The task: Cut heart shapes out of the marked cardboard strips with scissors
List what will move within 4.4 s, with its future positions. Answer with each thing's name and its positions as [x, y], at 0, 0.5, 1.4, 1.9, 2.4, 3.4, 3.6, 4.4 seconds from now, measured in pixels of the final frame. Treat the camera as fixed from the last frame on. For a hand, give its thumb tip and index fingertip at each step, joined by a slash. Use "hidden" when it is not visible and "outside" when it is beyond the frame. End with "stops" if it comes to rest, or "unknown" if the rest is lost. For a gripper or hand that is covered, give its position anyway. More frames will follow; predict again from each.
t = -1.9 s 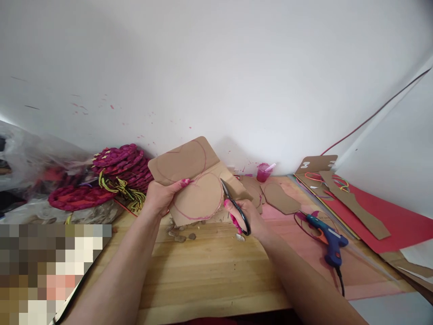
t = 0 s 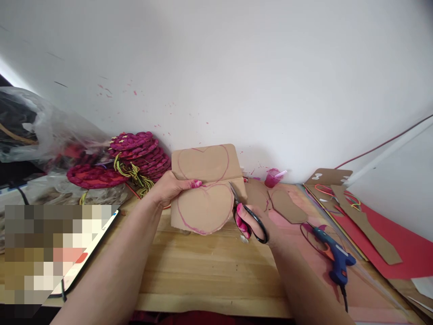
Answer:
cardboard sheet with two heart outlines: [206, 186] [207, 189] [203, 197] [200, 185] [225, 203] [194, 153] [204, 159] [201, 157]
black-handled scissors: [246, 213] [247, 216] [245, 232] [269, 247] [304, 226] [288, 252] [275, 241] [277, 226]
left hand: [202, 182]/[200, 169] [203, 186]/[202, 169] [197, 189]/[200, 180] [192, 178]/[195, 165] [185, 169]/[210, 179] [193, 164]/[188, 155] [202, 169]/[195, 159] [197, 165]/[191, 157]
right hand: [237, 203]/[241, 225] [230, 211]/[244, 227] [230, 234]/[255, 251] [250, 245]/[264, 256] [278, 211]/[273, 202] [271, 239]/[269, 248] [255, 234]/[261, 237] [263, 232]/[270, 232]

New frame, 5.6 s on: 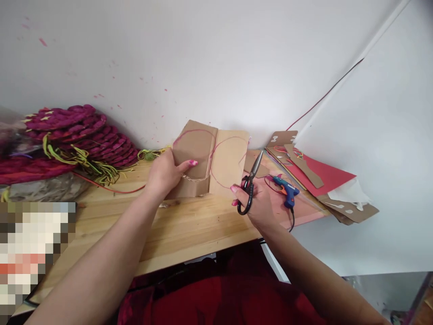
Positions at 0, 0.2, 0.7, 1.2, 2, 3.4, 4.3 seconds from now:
cardboard sheet with two heart outlines: [211, 160] [212, 156] [204, 158] [202, 169] stops
black-handled scissors: [249, 184] [251, 187] [254, 200] [260, 223] [249, 223] stops
left hand: [195, 160]/[180, 157] [193, 155]/[174, 158] [176, 139]/[166, 154] [181, 147]/[171, 158] [185, 151]/[175, 162] [186, 151]/[175, 161] [185, 148]/[173, 159]
right hand: [232, 185]/[241, 188] [232, 187]/[241, 189] [246, 207]/[248, 215] [248, 237]/[266, 226] [234, 238]/[255, 224] [233, 238]/[259, 226] [238, 242]/[258, 230]

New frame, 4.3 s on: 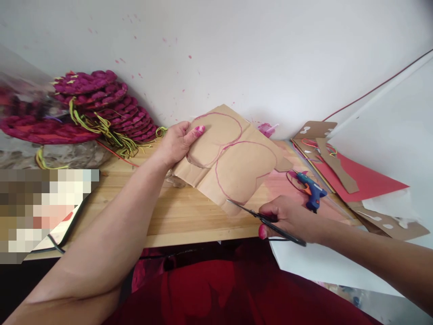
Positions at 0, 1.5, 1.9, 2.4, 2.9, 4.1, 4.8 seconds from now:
cardboard sheet with two heart outlines: [225, 155] [236, 149] [235, 150] [238, 151] [236, 150] [243, 150] [240, 149]
left hand: [207, 128]/[193, 139] [212, 125]/[197, 138] [210, 126]/[196, 139] [211, 126]/[201, 139] [210, 125]/[202, 137] [211, 125]/[207, 133] [210, 125]/[207, 132]
right hand: [255, 237]/[277, 228] [251, 215]/[272, 228] [250, 219]/[273, 222] [249, 217]/[265, 224] [248, 222]/[265, 221] [241, 215]/[253, 220] [245, 206]/[251, 216]

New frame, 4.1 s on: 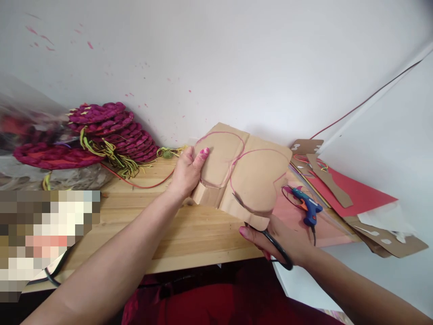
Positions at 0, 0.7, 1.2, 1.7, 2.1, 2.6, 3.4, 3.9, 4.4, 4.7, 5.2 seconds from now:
cardboard sheet with two heart outlines: [238, 170] [235, 169] [235, 169] [234, 167] [234, 168] [234, 167] [218, 147] [195, 131] [171, 114] [178, 113] [202, 125]
black-handled scissors: [269, 238] [269, 234] [265, 228] [265, 227] [264, 227] [263, 229] [271, 189] [302, 195] [324, 199] [284, 198] [254, 180]
cardboard offcut strip: hidden hidden hidden hidden hidden hidden [231, 182] [248, 173] [278, 164] [239, 173] [222, 175]
left hand: [208, 149]/[205, 155] [207, 149]/[205, 153] [207, 151]/[205, 153] [208, 152]/[205, 155] [207, 152]/[205, 156] [205, 151]/[202, 158] [187, 143]/[182, 157] unknown
right hand: [238, 235]/[251, 239] [242, 225]/[249, 236] [238, 222]/[251, 232] unknown

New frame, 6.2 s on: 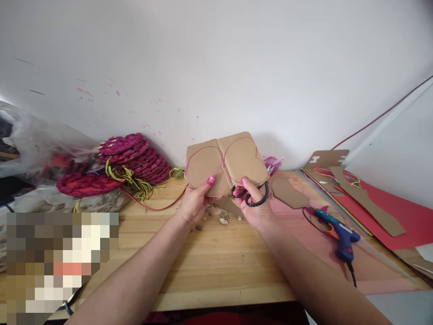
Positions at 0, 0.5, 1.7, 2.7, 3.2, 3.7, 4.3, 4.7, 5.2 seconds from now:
cardboard sheet with two heart outlines: [225, 164] [201, 149] [220, 163] [219, 161] [224, 167] [224, 166] [224, 168] stops
black-handled scissors: [253, 190] [234, 202] stops
left hand: [215, 175]/[210, 170] [194, 163]/[187, 160] [210, 173]/[198, 158] [209, 172]/[197, 158] [214, 177]/[204, 161] [213, 176]/[202, 160] [214, 179]/[203, 161] [215, 179]/[205, 162] [216, 180]/[206, 163]
right hand: [242, 178]/[243, 181] [222, 203]/[230, 214] [227, 201]/[241, 214] [222, 205]/[240, 216] [226, 200]/[238, 217] [223, 202]/[239, 215] [224, 200]/[237, 215] stops

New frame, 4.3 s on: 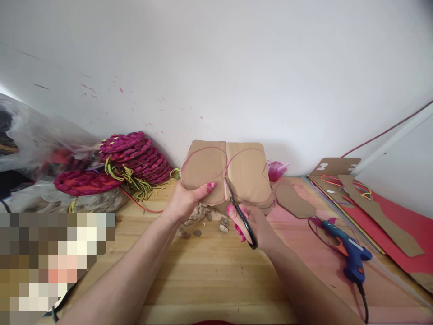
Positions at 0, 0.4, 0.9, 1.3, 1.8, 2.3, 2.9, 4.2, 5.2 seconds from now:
cardboard sheet with two heart outlines: [227, 172] [227, 174] [228, 175] [228, 176] [229, 177] [229, 178] [230, 177] [233, 203] [237, 175]
black-handled scissors: [239, 210] [239, 211] [239, 211] [238, 210] [239, 210] [239, 210] [239, 209] [282, 188] [271, 194]
left hand: [216, 184]/[204, 164] [216, 184]/[207, 165] [217, 185]/[208, 166] [217, 185]/[208, 166] [219, 186]/[209, 166] [219, 187]/[208, 166] [220, 187]/[209, 166] [211, 200]/[212, 186] [227, 193]/[228, 189]
right hand: [225, 207]/[238, 223] [226, 205]/[236, 225] [226, 205]/[236, 227] [224, 208]/[237, 224] [225, 207]/[235, 225] [224, 208]/[234, 226] [226, 205]/[237, 224] [273, 178]/[263, 187] [251, 188]/[256, 187]

